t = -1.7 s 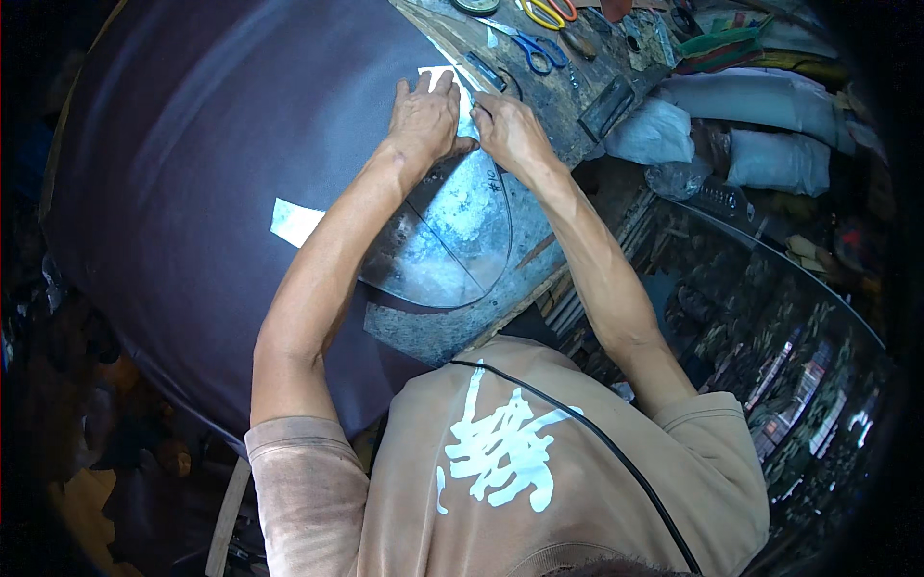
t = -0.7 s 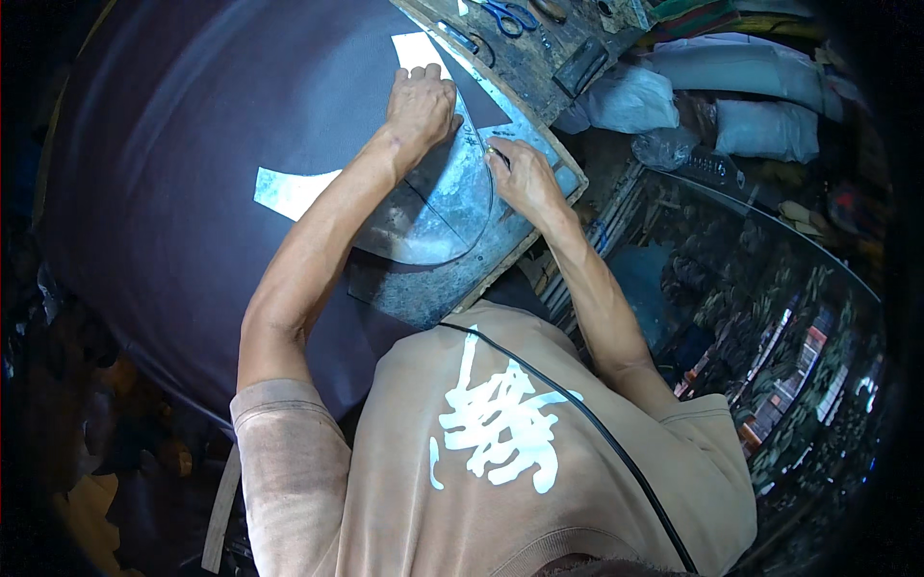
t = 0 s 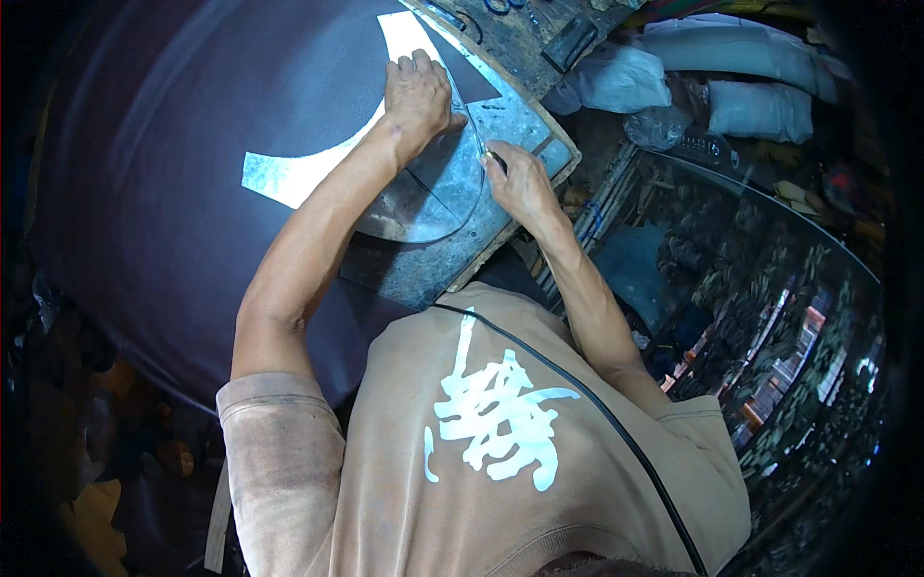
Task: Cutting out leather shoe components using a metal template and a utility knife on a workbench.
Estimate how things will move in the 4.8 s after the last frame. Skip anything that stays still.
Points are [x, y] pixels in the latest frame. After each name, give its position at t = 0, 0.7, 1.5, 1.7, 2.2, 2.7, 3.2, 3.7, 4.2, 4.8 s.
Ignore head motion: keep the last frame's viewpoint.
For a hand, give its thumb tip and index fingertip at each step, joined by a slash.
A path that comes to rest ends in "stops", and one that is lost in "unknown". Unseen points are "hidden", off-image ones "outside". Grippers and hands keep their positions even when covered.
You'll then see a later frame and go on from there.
metal utility knife: [497, 160] [496, 190] [552, 177] [533, 116] [478, 59] [512, 24] [450, 12] outside outside outside
triangular dark leather scrap: [475, 82] [475, 82] [475, 82] [475, 82] [458, 67] [480, 19] [440, 17] [444, 2] [429, 26] [465, 66]
left hand: [460, 125]/[428, 74] [468, 142]/[436, 73] [540, 253]/[547, 212] [526, 255]/[531, 220] [488, 223]/[483, 197] [448, 154]/[415, 128] [437, 97]/[400, 74] [449, 91]/[403, 72] outside [428, 21]/[444, 28]
right hand: [488, 162]/[490, 146] [489, 190]/[493, 183] [553, 150]/[549, 140] [517, 115]/[527, 97] [465, 76]/[482, 74] [507, 33]/[514, 29] [471, 16]/[467, 9] [464, 10]/[462, 2] outside outside

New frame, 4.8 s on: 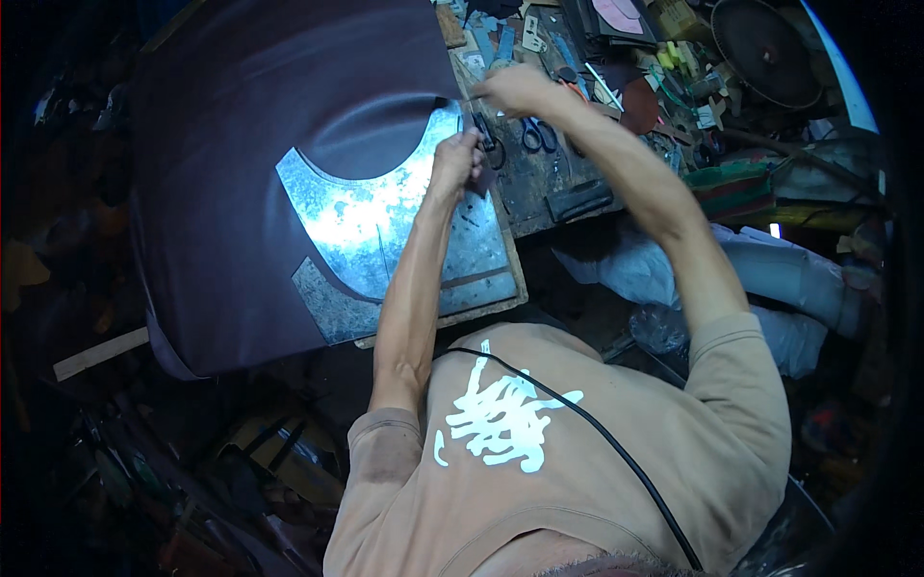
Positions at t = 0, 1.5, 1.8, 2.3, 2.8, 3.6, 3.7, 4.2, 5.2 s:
metal utility knife: [488, 89] [610, 278] [655, 168] [649, 160] [585, 221] [597, 223] [584, 221] [576, 227] [592, 217]
left hand: [474, 128]/[485, 140] [528, 201]/[515, 170] [526, 200]/[505, 167] [537, 219]/[517, 177] [546, 226]/[532, 187] [560, 228]/[549, 192] [554, 224]/[541, 186] stops
right hand: [492, 99]/[477, 90] [607, 267]/[614, 247] [648, 174]/[644, 163] [650, 170]/[646, 165] [589, 237]/[577, 220] [606, 234]/[597, 212] [592, 235]/[580, 215] [583, 239]/[571, 219] [596, 231]/[589, 211]

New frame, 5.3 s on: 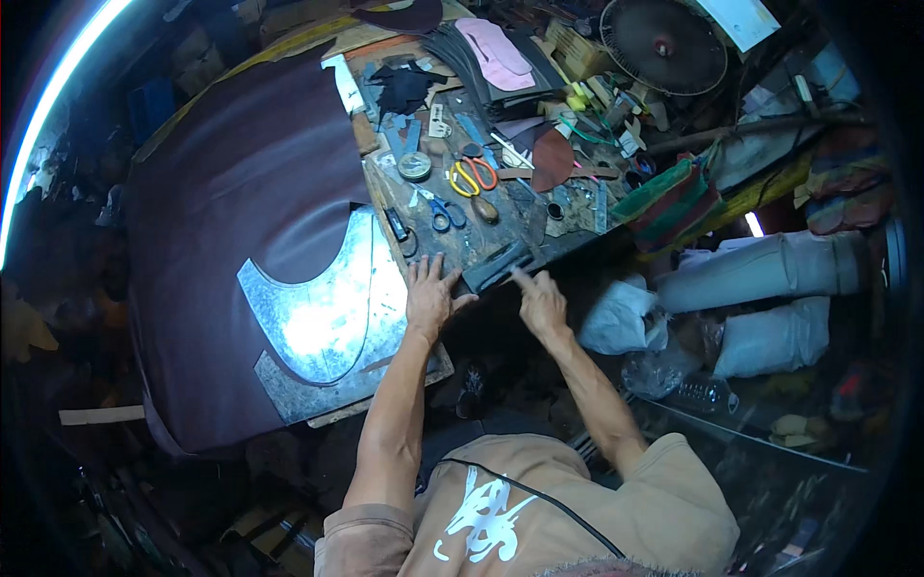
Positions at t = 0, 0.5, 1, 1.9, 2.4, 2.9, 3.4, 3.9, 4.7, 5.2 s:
metal utility knife: [521, 278] [511, 275] [511, 286] [521, 276] [513, 281] [494, 297] [489, 301] [498, 293] [534, 269] [533, 267]
right hand: [528, 289]/[517, 272] [520, 290]/[507, 273] [519, 300]/[505, 280] [532, 290]/[520, 269] [522, 296]/[510, 278] [504, 311]/[488, 294] [502, 313]/[485, 296] [505, 309]/[490, 293] [534, 284]/[527, 267] [535, 284]/[525, 267]

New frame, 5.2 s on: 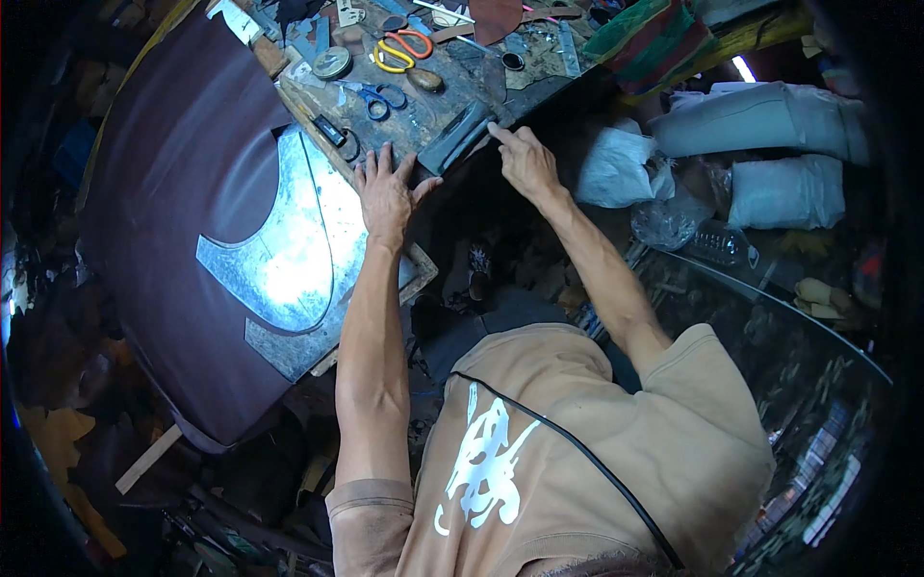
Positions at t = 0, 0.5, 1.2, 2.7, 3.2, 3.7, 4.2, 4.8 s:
metal utility knife: [500, 130] [495, 133] [499, 132] [519, 123] [489, 143] [473, 160] [479, 156] [481, 148]
right hand: [507, 147]/[490, 131] [505, 152]/[488, 134] [510, 149]/[489, 133] [519, 137]/[511, 116] [487, 152]/[485, 133] [472, 165]/[468, 144] [480, 159]/[476, 143] [483, 155]/[479, 139]

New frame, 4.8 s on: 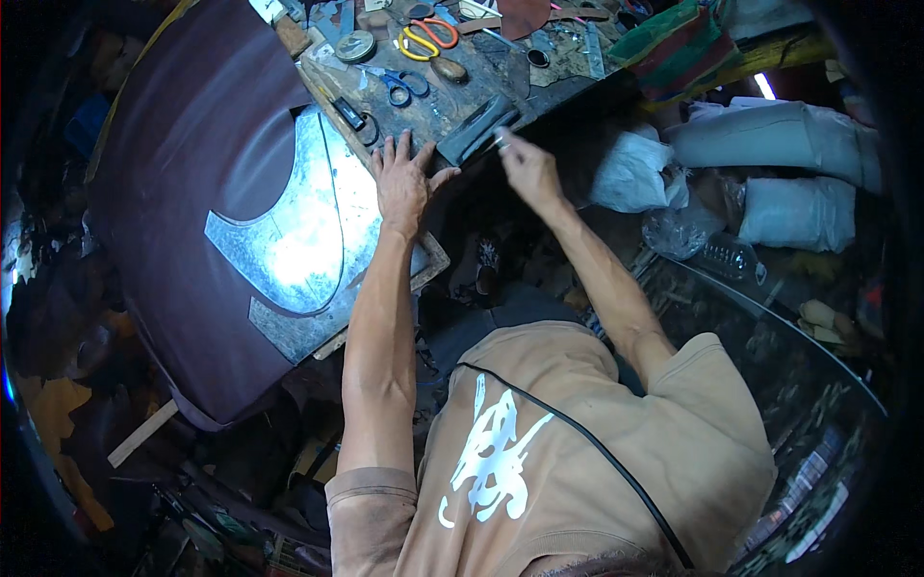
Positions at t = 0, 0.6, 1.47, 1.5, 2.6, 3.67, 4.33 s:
metal utility knife: [502, 141] [486, 157] [485, 159] [488, 157] [512, 131] [508, 141] [488, 156]
right hand: [504, 149]/[501, 132] [490, 163]/[485, 145] [496, 161]/[491, 141] [492, 166]/[485, 147] [514, 141]/[511, 124] [512, 143]/[508, 124] [501, 155]/[495, 136]

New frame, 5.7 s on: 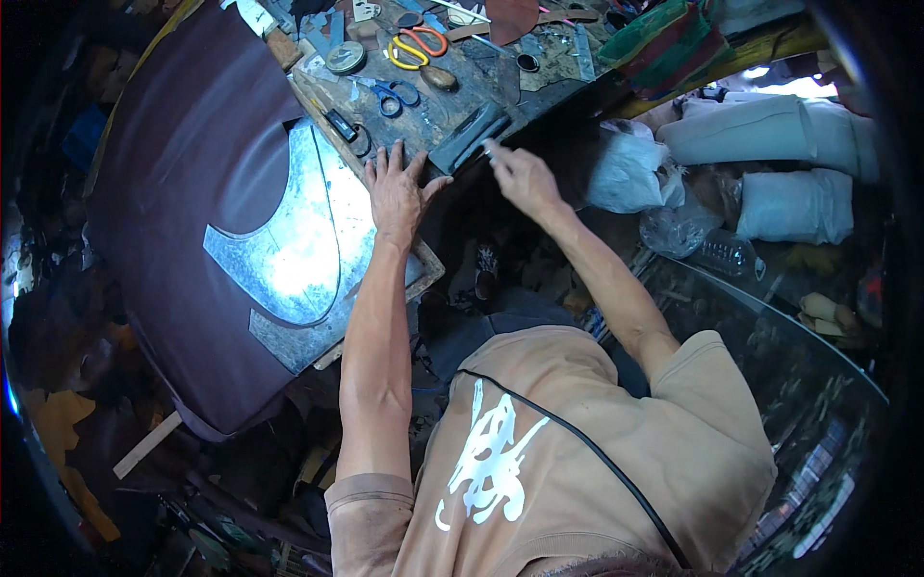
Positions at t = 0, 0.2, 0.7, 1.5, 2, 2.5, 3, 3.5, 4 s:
metal utility knife: [492, 153] [505, 140] [495, 147] [507, 140] [529, 131] [500, 153] [500, 148] [511, 136] [519, 132]
right hand: [506, 153]/[501, 134] [509, 149]/[503, 131] [505, 153]/[498, 137] [507, 152]/[498, 136] [527, 139]/[520, 119] [520, 160]/[499, 142] [514, 163]/[490, 148] [519, 158]/[497, 144] [519, 157]/[498, 139]

